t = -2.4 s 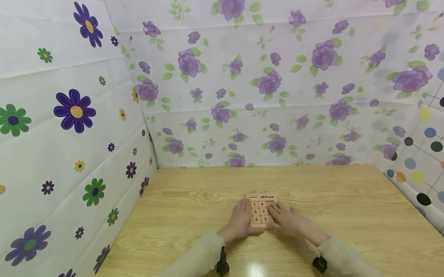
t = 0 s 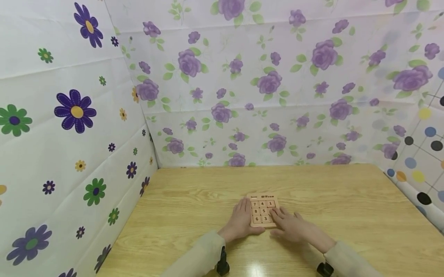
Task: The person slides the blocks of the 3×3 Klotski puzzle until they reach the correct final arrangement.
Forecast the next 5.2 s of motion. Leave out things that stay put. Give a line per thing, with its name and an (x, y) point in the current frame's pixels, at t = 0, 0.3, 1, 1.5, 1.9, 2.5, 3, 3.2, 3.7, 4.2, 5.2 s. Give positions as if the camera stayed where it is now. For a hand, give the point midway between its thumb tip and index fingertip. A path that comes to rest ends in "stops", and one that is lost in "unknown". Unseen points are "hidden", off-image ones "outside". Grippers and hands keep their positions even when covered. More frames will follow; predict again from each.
right hand: (267, 218) (266, 217) (261, 226) unknown

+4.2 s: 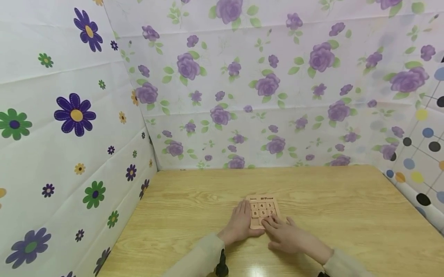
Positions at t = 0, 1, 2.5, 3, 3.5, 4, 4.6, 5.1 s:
right hand: (261, 230) (258, 227) (252, 231) (252, 232) (251, 228) (249, 217) stops

